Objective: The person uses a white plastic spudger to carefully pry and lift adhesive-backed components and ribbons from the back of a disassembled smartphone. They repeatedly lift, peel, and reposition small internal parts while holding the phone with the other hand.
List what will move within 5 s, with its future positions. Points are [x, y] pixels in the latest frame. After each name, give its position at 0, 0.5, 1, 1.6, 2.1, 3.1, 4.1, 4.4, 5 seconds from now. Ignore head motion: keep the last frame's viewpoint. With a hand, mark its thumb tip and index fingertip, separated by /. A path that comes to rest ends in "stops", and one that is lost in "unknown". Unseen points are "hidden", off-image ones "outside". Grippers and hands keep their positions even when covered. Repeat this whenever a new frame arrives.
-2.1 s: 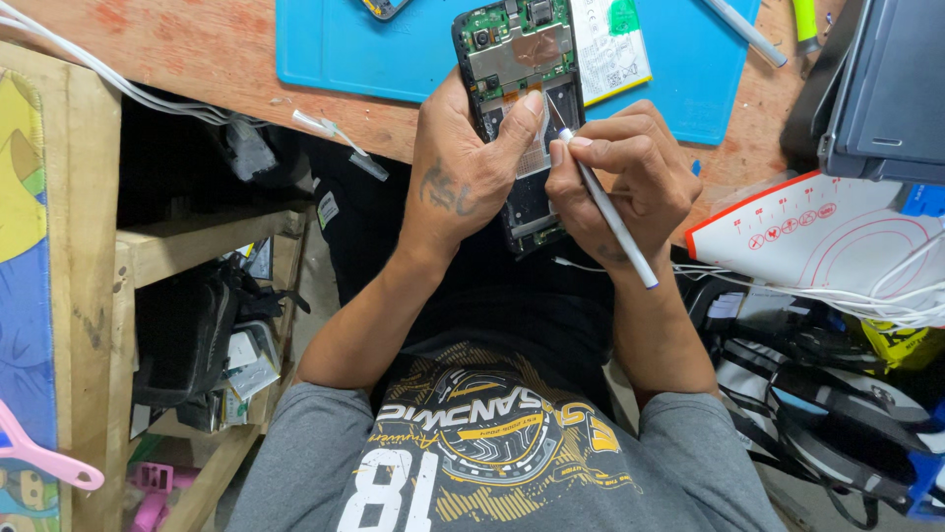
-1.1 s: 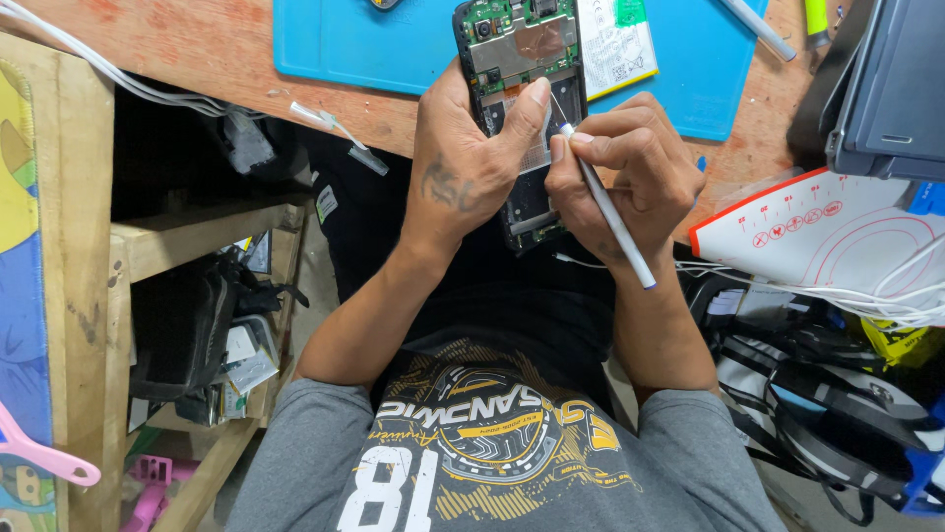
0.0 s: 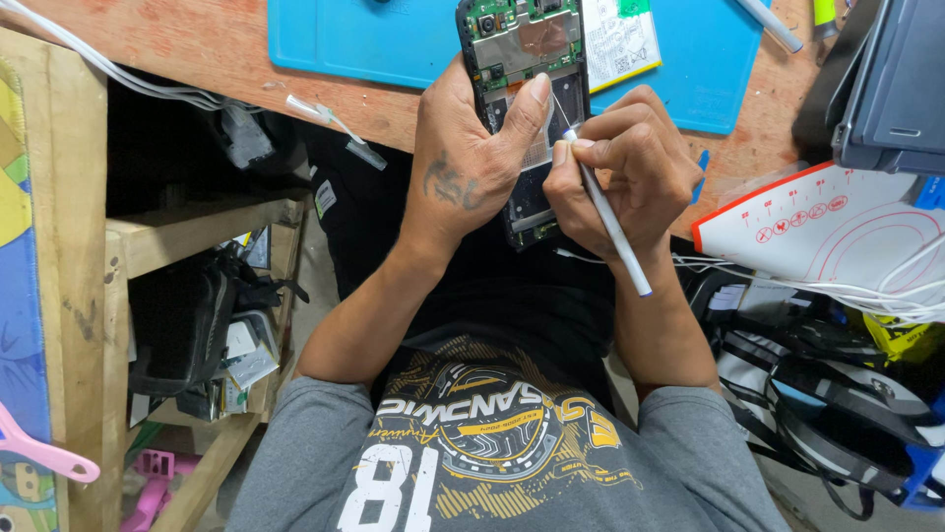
right hand: [565, 138]/[592, 152] [565, 141]/[592, 155] [567, 146]/[596, 159] [572, 153]/[601, 164] [575, 157]/[600, 168] [569, 149]/[593, 159] [570, 144]/[597, 157] [568, 145]/[596, 158] [559, 148]/[587, 164]

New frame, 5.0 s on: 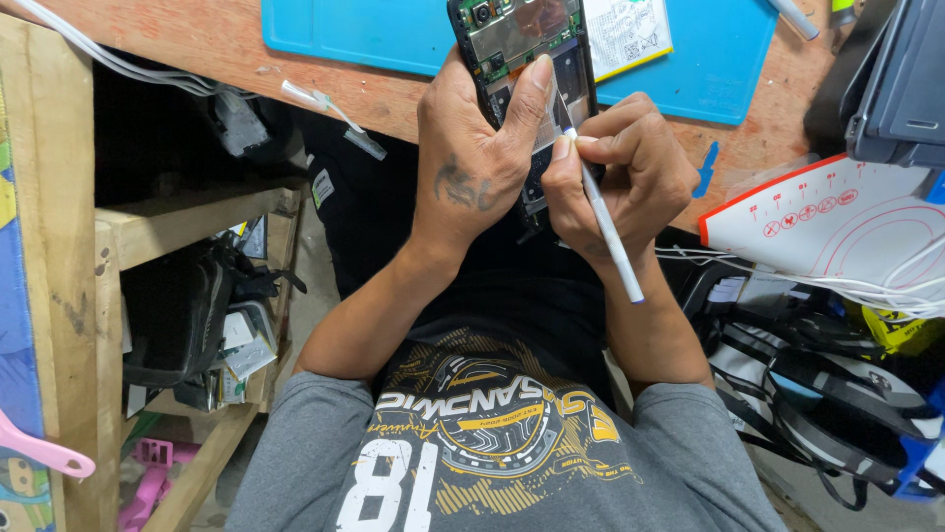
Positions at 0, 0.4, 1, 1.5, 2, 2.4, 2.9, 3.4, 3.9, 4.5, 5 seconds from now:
white-handled craft knife (spudger): [600, 205] [599, 206] [596, 208] [597, 209] [593, 209] [592, 212] [594, 217] [598, 220] [604, 222] [603, 230] [604, 235]
left hand: [547, 67]/[539, 53] [545, 66]/[540, 55] [546, 68]/[541, 57] [565, 79]/[543, 52] [556, 70]/[544, 58] [556, 68]/[546, 49] [554, 68]/[544, 45] [558, 68]/[544, 53] stops
right hand: [566, 138]/[596, 155] [564, 139]/[596, 156] [561, 141]/[592, 158] [561, 141]/[593, 158] [562, 144]/[590, 158] [559, 145]/[589, 163] [558, 150]/[591, 168] [561, 153]/[593, 171] [566, 156]/[600, 174] [570, 170]/[598, 182] [567, 175]/[599, 187]

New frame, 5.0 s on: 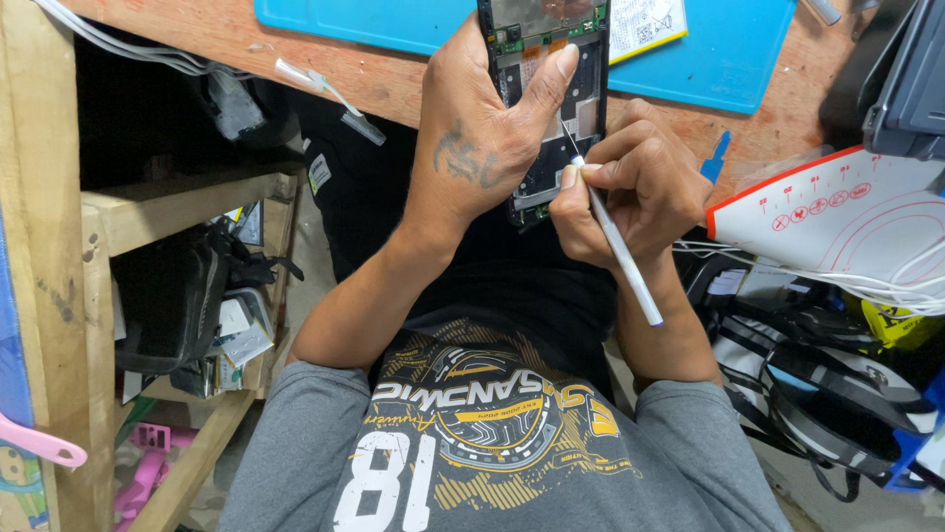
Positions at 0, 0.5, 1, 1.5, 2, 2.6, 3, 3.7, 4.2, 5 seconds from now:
disassembled smartphone: [548, 90] [548, 90] [549, 100] [551, 107] [554, 109] [551, 104] [546, 102] [547, 99] [549, 91] [560, 84]
white-handled craft knife (spudger): [611, 229] [613, 230] [664, 209] [676, 206] [682, 206] [681, 209] [656, 222] [645, 229] [706, 200] [670, 167]
clear adhesive film piece: [554, 126] [553, 126] [554, 136] [554, 141] [555, 143] [554, 140] [552, 137] [553, 134] [556, 127] [554, 107]
left hand: [574, 53]/[559, 45] [573, 51]/[558, 39] [584, 74]/[554, 11] [583, 84]/[556, 38] [584, 86]/[561, 42] [583, 82]/[557, 41] [577, 77]/[553, 31] [580, 68]/[559, 23] [581, 61]/[554, 16] [576, 45]/[561, 8]
right hand: [575, 167]/[608, 180] [575, 167]/[606, 179] [588, 172]/[616, 166] [593, 173]/[624, 168] [603, 170]/[630, 168] [603, 171]/[637, 170] [589, 176]/[619, 175] [584, 172]/[615, 179] [662, 157]/[696, 141] [586, 133]/[640, 111]

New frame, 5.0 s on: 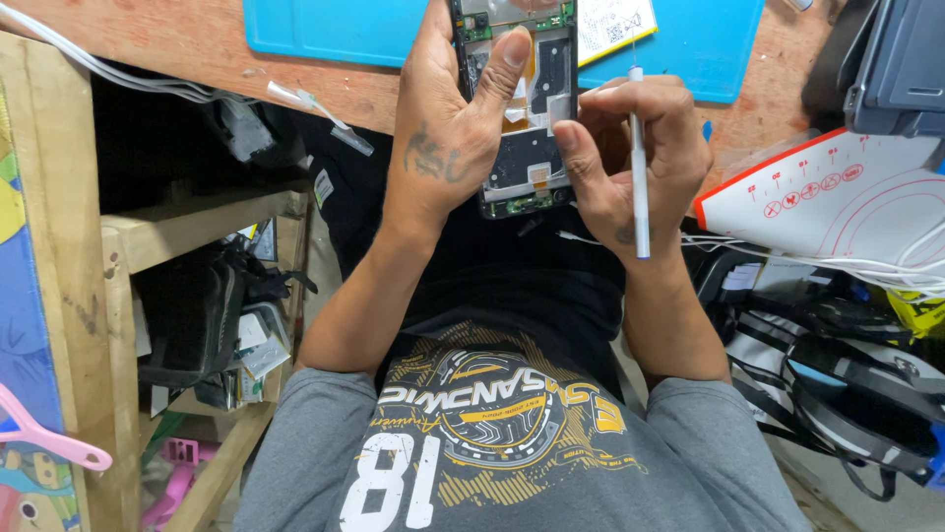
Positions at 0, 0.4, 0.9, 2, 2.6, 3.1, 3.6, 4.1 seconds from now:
disassembled smartphone: [520, 84] [523, 82] [525, 89] [566, 60] [600, 37] [611, 45] [602, 43] [577, 38]
white-handled craft knife (spudger): [639, 155] [615, 162] [604, 162] [695, 134] [718, 126] [720, 132] [720, 131] [720, 124]
clear adhesive film piece: [521, 106] [530, 109] [536, 114] [412, 132] [282, 90] [252, 105] stops
left hand: [525, 45]/[516, 14] [543, 57]/[518, 12] [552, 66]/[525, 22] [402, 82]/[392, 22] [197, 104]/[310, 133] [192, 107]/[115, 69] [282, 124]/[250, 57] [576, 140]/[579, 64]
right hand: [555, 130]/[605, 104] [543, 129]/[587, 109] [538, 138]/[575, 123] [628, 102]/[678, 89] [652, 92]/[707, 73] [660, 95]/[713, 78] [662, 96]/[705, 84] [676, 86]/[719, 40]

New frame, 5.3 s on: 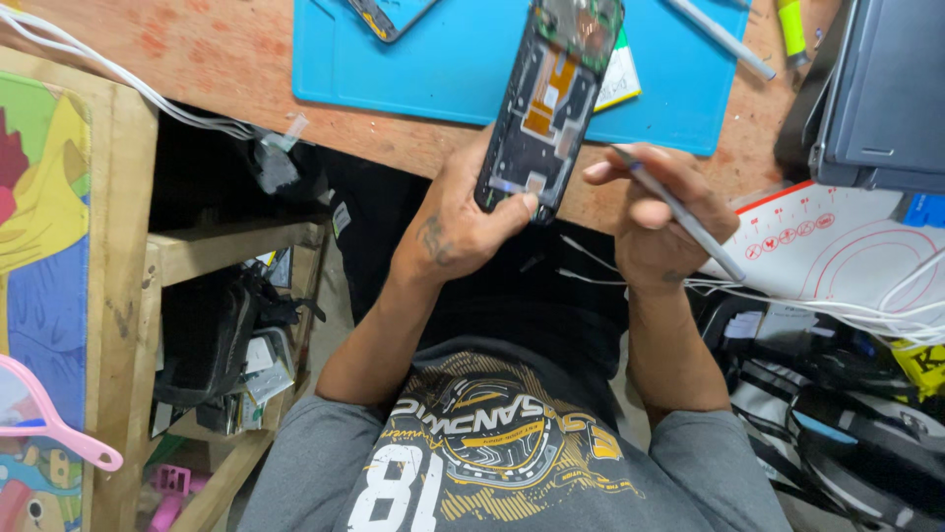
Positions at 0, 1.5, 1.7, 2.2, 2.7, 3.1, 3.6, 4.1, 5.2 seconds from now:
disassembled smartphone: [552, 92] [524, 81] [527, 82] stops
white-handled craft knife (spudger): [681, 214] [599, 243] [598, 242] [593, 239] [592, 239] [590, 240] [588, 241] [590, 243] [597, 250]
left hand: [533, 200]/[541, 159] [519, 158]/[512, 105] [520, 161]/[516, 110] [520, 163]/[513, 107] [520, 163]/[513, 111] stops
right hand: [645, 216]/[646, 158] [555, 194]/[564, 181] [555, 191]/[561, 181] [549, 188]/[557, 178] [549, 189]/[559, 179] [548, 189]/[561, 187] [547, 190]/[559, 188] [549, 193]/[562, 193] [553, 202]/[567, 203]

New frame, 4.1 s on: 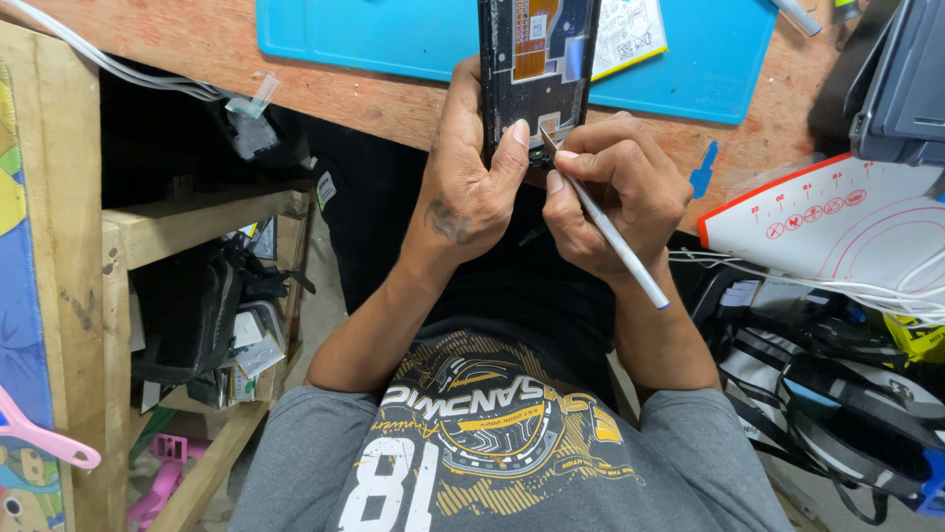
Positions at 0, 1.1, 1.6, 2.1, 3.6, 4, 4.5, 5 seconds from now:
disassembled smartphone: [536, 33] [537, 35] [538, 36] [531, 38] [520, 46] stops
white-handled craft knife (spudger): [604, 222] [611, 229] [619, 228] [632, 220] [614, 228] [614, 229] [616, 232] [624, 232]
left hand: [524, 126]/[518, 71] [523, 126]/[516, 71] [525, 128]/[518, 72] [518, 131]/[508, 70] [551, 114]/[516, 80] stops
right hand: [559, 162]/[575, 164] [563, 173]/[579, 175] [566, 176]/[581, 175] [582, 166]/[600, 158] [575, 164]/[589, 169] [574, 169]/[591, 173] [575, 176]/[591, 178] [579, 177]/[594, 175]

